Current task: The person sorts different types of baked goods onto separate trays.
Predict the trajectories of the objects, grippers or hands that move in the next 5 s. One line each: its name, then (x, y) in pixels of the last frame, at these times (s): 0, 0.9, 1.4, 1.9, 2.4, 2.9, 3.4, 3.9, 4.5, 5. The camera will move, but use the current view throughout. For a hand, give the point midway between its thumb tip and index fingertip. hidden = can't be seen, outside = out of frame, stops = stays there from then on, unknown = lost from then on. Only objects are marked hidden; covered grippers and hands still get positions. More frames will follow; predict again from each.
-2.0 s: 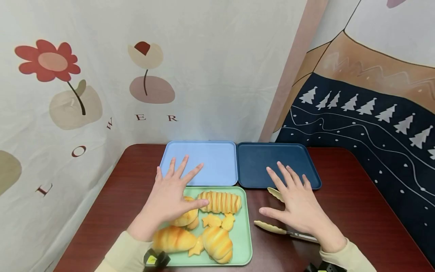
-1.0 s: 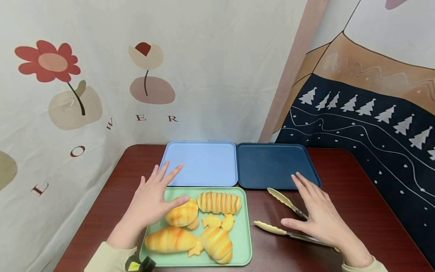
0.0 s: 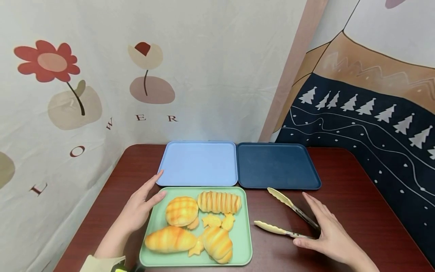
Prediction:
metal tongs with cream tips: (295, 222) (295, 222) (295, 222) (295, 222) (295, 221) (295, 221) (297, 221) (300, 216) (295, 215) (284, 217)
left hand: (158, 181) (151, 183) (151, 183) (152, 188) (152, 193) (152, 196) stops
right hand: (293, 214) (292, 218) (290, 220) (287, 222) (287, 223) (287, 223) (288, 224) (292, 218) (286, 216) (275, 217)

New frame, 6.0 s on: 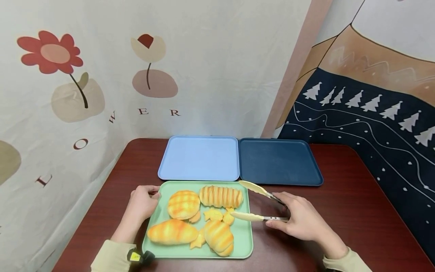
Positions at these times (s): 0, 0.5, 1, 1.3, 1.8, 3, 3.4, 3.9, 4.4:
metal tongs with cream tips: (271, 209) (266, 207) (264, 206) (264, 206) (264, 205) (265, 202) (266, 198) (265, 189) (261, 180)
long ridged bread roll: (221, 197) (221, 197) (221, 197) (221, 197) (221, 197) (222, 195) (222, 191) (221, 183) (219, 174)
right hand: (262, 209) (257, 209) (255, 208) (255, 208) (255, 208) (257, 204) (258, 199) (258, 190) (255, 183)

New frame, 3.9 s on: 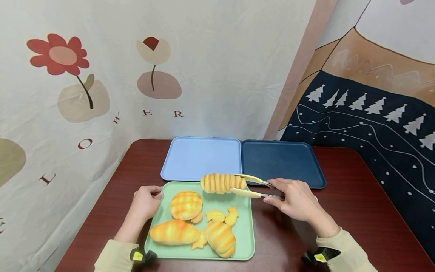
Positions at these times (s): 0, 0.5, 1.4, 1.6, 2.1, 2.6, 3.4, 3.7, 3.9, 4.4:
metal tongs with cream tips: (267, 190) (264, 181) (258, 174) (258, 174) (257, 175) (258, 174) (262, 180) (260, 189) (258, 197) (255, 216)
long ridged bread roll: (223, 184) (222, 175) (220, 170) stops
right hand: (260, 192) (257, 185) (250, 176) (250, 175) (249, 175) (250, 175) (255, 181) (253, 189) (250, 197) (246, 217)

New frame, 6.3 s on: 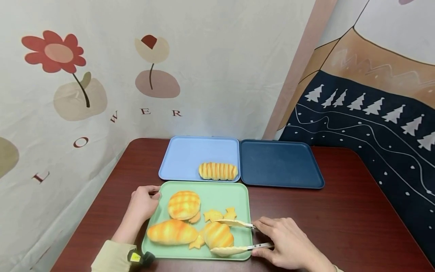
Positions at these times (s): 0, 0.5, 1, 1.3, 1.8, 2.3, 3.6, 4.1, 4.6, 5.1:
metal tongs with cream tips: (254, 237) (256, 229) (260, 206) (261, 195) (262, 180) (258, 162) (251, 147) (249, 148) stops
striped croissant: (219, 237) (220, 227) (224, 205) (226, 192) (229, 176) (228, 158) (226, 146) stops
right hand: (244, 242) (247, 232) (252, 210) (253, 198) (254, 182) (251, 164) (244, 147) stops

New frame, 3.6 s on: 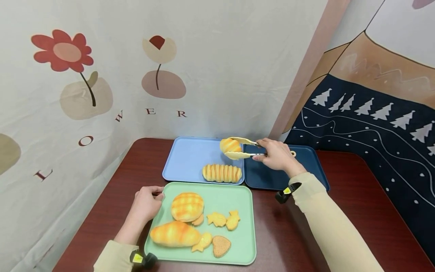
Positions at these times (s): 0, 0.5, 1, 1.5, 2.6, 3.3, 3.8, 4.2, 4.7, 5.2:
metal tongs with cream tips: (256, 150) (253, 151) (253, 151) (253, 152) (261, 152) (259, 163) (247, 177) (237, 190) (228, 198) (223, 202)
right hand: (249, 149) (246, 150) (246, 151) (246, 152) (254, 151) (251, 164) (240, 177) (229, 189) (219, 199) (214, 204)

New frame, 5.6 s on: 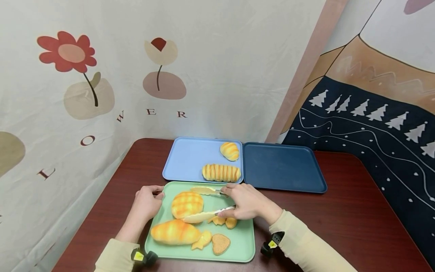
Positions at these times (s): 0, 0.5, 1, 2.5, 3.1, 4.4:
metal tongs with cream tips: (221, 202) (221, 202) (223, 197) (212, 167) stops
round crosshatched bun: (188, 206) (187, 205) (187, 199) (183, 166) stops
right hand: (212, 203) (212, 204) (214, 198) (205, 167) stops

